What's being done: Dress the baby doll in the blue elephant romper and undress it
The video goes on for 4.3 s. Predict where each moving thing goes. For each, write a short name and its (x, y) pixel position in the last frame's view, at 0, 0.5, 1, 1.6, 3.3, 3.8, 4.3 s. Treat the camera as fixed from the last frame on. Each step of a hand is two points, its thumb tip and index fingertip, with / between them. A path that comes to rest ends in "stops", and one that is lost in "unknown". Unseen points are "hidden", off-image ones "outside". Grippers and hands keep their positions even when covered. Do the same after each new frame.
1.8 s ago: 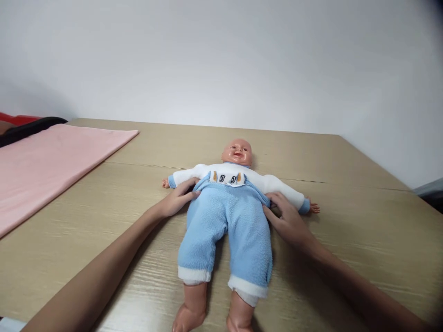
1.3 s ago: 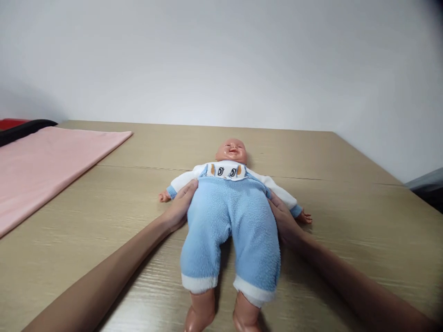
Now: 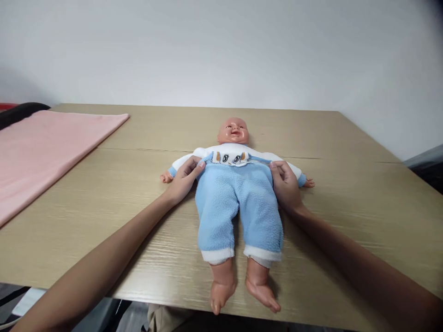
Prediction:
blue elephant romper: (238, 196) (236, 198) (233, 197) (229, 200) (239, 206) (239, 204) (240, 203)
left hand: (206, 163)/(205, 170) (198, 155)/(198, 160) (197, 162)/(199, 168) (181, 152)/(185, 163) unknown
right hand: (269, 162)/(268, 169) (231, 138)/(228, 137) (189, 159)/(184, 157) (208, 163)/(199, 160) (216, 149)/(217, 146) (226, 147)/(228, 137) (237, 149)/(245, 162)

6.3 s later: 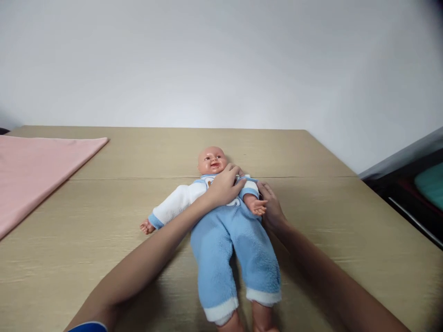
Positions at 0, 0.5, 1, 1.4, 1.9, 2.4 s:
blue elephant romper: (232, 240) (234, 240) (232, 240) (229, 235) (229, 234) (230, 230)
left hand: (246, 179)/(244, 180) (241, 176)/(241, 177) (232, 175)/(234, 173) (223, 173)/(228, 172) (219, 184)/(218, 180) (198, 204)/(191, 211)

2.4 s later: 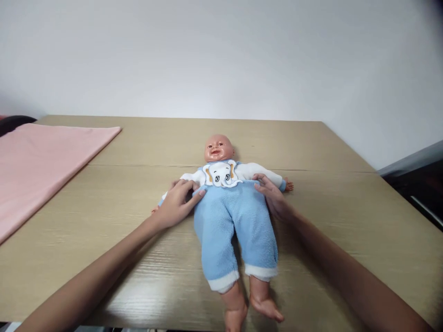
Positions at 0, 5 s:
baby doll in white top: (222, 179) (183, 158)
blue elephant romper: (233, 217) (168, 209)
right hand: (254, 182)/(253, 181) (200, 184)/(204, 185)

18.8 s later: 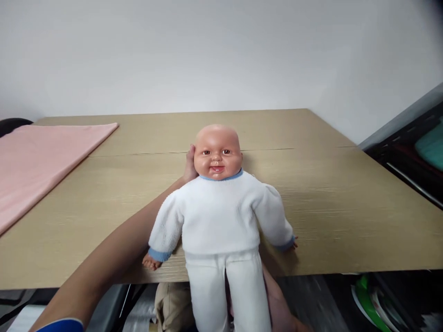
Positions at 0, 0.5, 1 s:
baby doll in white top: (220, 226) (215, 197) (216, 182)
left hand: (189, 143)/(211, 140) (204, 132)/(222, 138) (206, 123)/(220, 127)

